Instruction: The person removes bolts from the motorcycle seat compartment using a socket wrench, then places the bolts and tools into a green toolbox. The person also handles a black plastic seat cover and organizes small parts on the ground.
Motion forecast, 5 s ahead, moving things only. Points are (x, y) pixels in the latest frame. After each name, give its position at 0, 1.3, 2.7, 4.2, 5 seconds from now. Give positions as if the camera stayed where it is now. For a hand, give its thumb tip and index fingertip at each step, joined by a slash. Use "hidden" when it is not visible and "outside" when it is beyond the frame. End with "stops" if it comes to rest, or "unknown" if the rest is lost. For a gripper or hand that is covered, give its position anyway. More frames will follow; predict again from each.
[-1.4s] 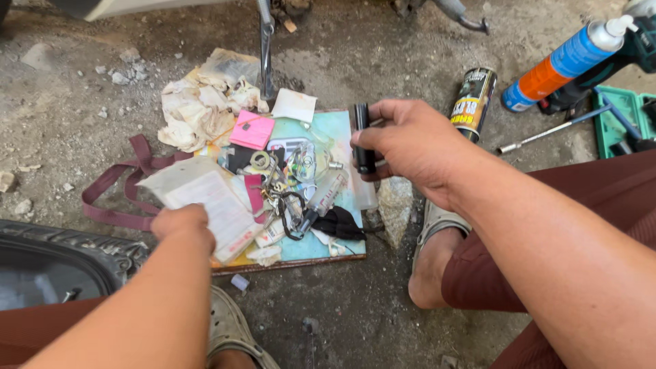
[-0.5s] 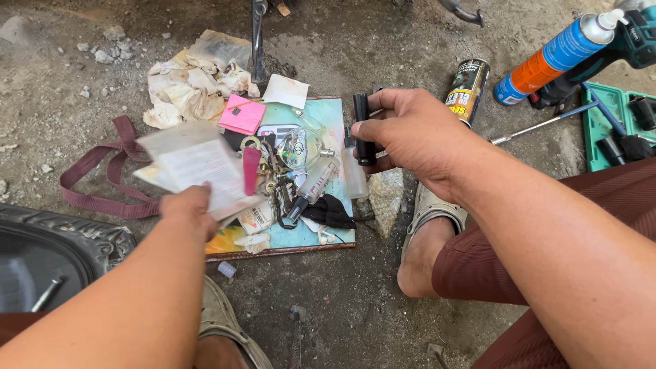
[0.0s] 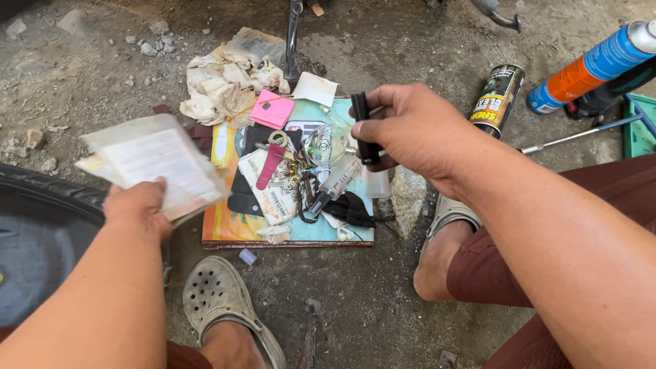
black deep socket: (365, 128) (570, 219) outside outside outside
plastic sleeve with papers: (156, 167) (305, 228) hidden hidden hidden
silver flange bolt: hidden hidden hidden outside (634, 148)
left hand: (162, 178)/(141, 165) (519, 175)/(520, 177) outside outside (630, 137)/(633, 136)
right hand: (353, 129)/(349, 119) (558, 213)/(551, 183) outside outside outside

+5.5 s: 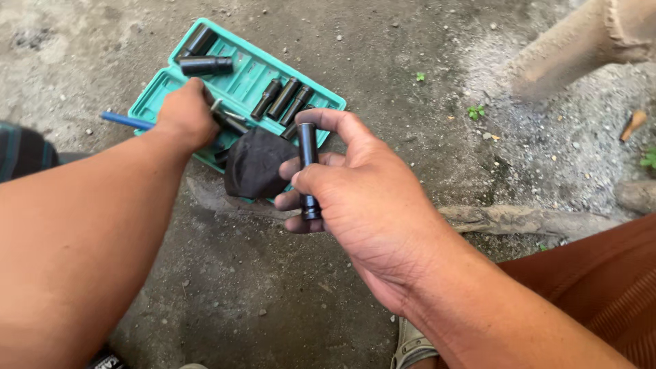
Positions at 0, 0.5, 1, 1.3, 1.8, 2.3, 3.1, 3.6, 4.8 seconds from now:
black deep socket: (309, 171) (315, 171) (321, 173) (318, 169) (309, 161) (317, 161) (363, 142) (333, 118) hidden
silver flange bolt: (234, 117) (216, 113) (221, 116) (215, 110) (205, 100) (245, 163) (247, 100) (257, 59) hidden
silver flange bolt: hidden hidden hidden hidden (183, 102) (199, 105) (242, 113) (257, 80) hidden
black cloth: (257, 164) (257, 164) (257, 164) (257, 164) (257, 164) (261, 158) (207, 72) stops
slim black socket: (266, 98) (266, 98) (266, 98) (270, 93) (251, 74) (251, 74) hidden hidden hidden
black socket: (232, 124) (232, 124) (232, 124) (242, 119) (205, 98) (169, 98) (169, 98) (169, 98) hidden
left hand: (211, 125)/(205, 101) (208, 129)/(221, 106) (218, 133)/(222, 110) (229, 131)/(220, 119) (214, 111)/(210, 130) (256, 168)/(231, 143) (205, 65)/(238, 72) (228, 38)/(257, 38) unknown
right hand: (297, 178)/(297, 128) (302, 179)/(302, 123) (307, 182)/(307, 125) (304, 177)/(305, 119) (294, 170)/(298, 115) (305, 167)/(303, 117) (332, 94)/(317, 99) (259, 88)/(278, 33) unknown

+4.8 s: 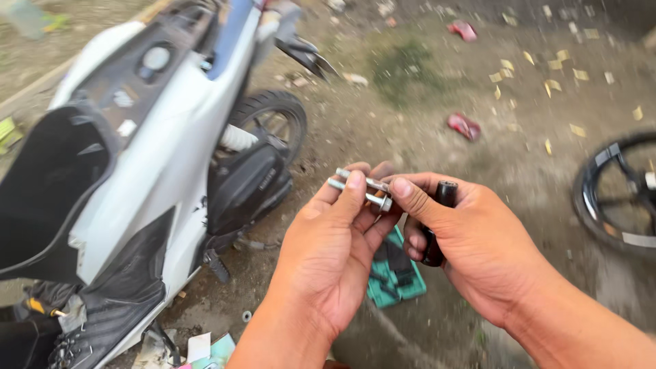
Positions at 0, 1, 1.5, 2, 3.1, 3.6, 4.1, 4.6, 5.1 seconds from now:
black deep socket: (439, 223) (285, 134) (326, 147) (371, 191) (443, 347) outside (455, 365) outside (471, 346)
silver flange bolt: (365, 180) (216, 118) (262, 144) (303, 198) (330, 335) (358, 358) (333, 362) outside (331, 311)
silver flange bolt: (360, 194) (201, 130) (238, 172) (288, 227) outside outside outside outside outside
left hand: (349, 179)/(365, 171) (195, 107)/(210, 111) (225, 146)/(243, 147) (268, 203)/(289, 207) (282, 350)/(302, 331) outside/(320, 361) outside outside outside/(286, 324)
right hand: (400, 181)/(383, 194) (253, 106)/(265, 139) (281, 148)/(277, 136) (322, 171)/(337, 201) (375, 308)/(384, 351) outside/(375, 327) (389, 328)/(382, 341) (348, 352)/(323, 293) (385, 330)/(369, 280)

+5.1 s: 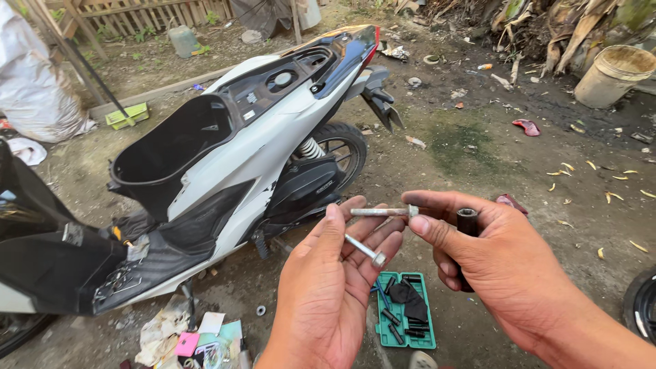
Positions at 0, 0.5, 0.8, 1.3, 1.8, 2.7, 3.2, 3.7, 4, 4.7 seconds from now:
black deep socket: (467, 250) (478, 168) (523, 106) (569, 55) outside outside outside (177, 25) (149, 56) (192, 156)
silver flange bolt: (383, 212) (417, 147) (483, 91) (536, 32) outside outside outside (177, 35) (166, 72) (211, 159)
silver flange bolt: (363, 249) (422, 155) (490, 93) (538, 31) outside outside outside (189, 41) (185, 83) hidden
left hand: (326, 205)/(360, 201) (393, 131)/(414, 125) (466, 74)/(475, 72) (523, 15)/(533, 19) outside outside outside (179, 38)/(178, 39) (176, 80)/(171, 86) (227, 120)/(219, 127)
right hand: (416, 223)/(410, 206) (452, 147)/(438, 156) (500, 91)/(495, 111) (546, 43)/(534, 50) outside outside outside (178, 30)/(173, 38) (162, 57)/(163, 66) (207, 155)/(206, 163)

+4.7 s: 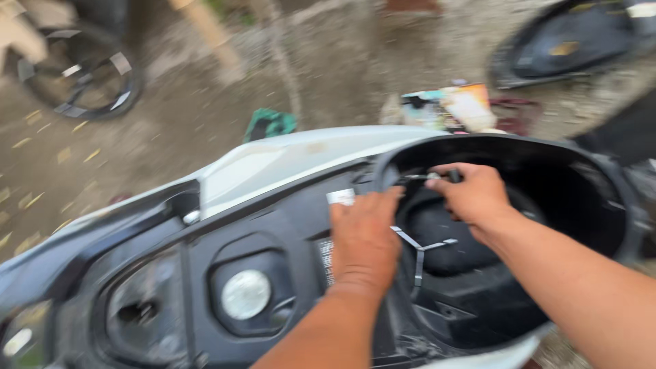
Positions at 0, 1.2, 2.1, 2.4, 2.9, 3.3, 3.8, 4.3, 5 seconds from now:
black deep socket: (454, 184) (420, 174) (417, 170) (428, 168) (419, 173) (421, 173) (454, 215) (552, 285) outside
silver flange bolt: (420, 177) (404, 173) hidden hidden hidden hidden (433, 177) (522, 229) (631, 297)
left hand: (386, 226)/(396, 192) (389, 226)/(396, 187) (390, 227)/(396, 186) (389, 223)/(396, 187) (389, 225)/(396, 187) (389, 226)/(396, 187) (388, 217)/(397, 186) (396, 199)/(401, 180) (634, 290)/(613, 269)
right hand: (427, 182)/(429, 174) (405, 181)/(408, 166) (403, 170)/(418, 164) (402, 174)/(421, 168) (404, 171)/(414, 182) (404, 172)/(409, 176) (434, 184)/(427, 191) (527, 242)/(513, 242) outside/(619, 312)

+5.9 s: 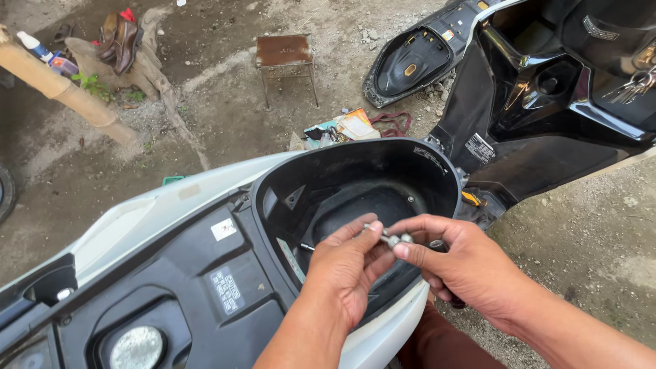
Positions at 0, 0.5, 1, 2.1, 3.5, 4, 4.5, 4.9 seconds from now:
black deep socket: (447, 273) (496, 319) outside outside outside outside outside outside
silver flange bolt: (395, 236) (467, 293) outside outside outside outside outside outside
silver flange bolt: (383, 237) (450, 297) outside outside outside outside outside outside
left hand: (375, 224)/(375, 217) (437, 256)/(446, 261) outside outside outside outside outside outside
right hand: (398, 245)/(395, 238) (440, 314)/(437, 304) outside outside outside outside outside outside

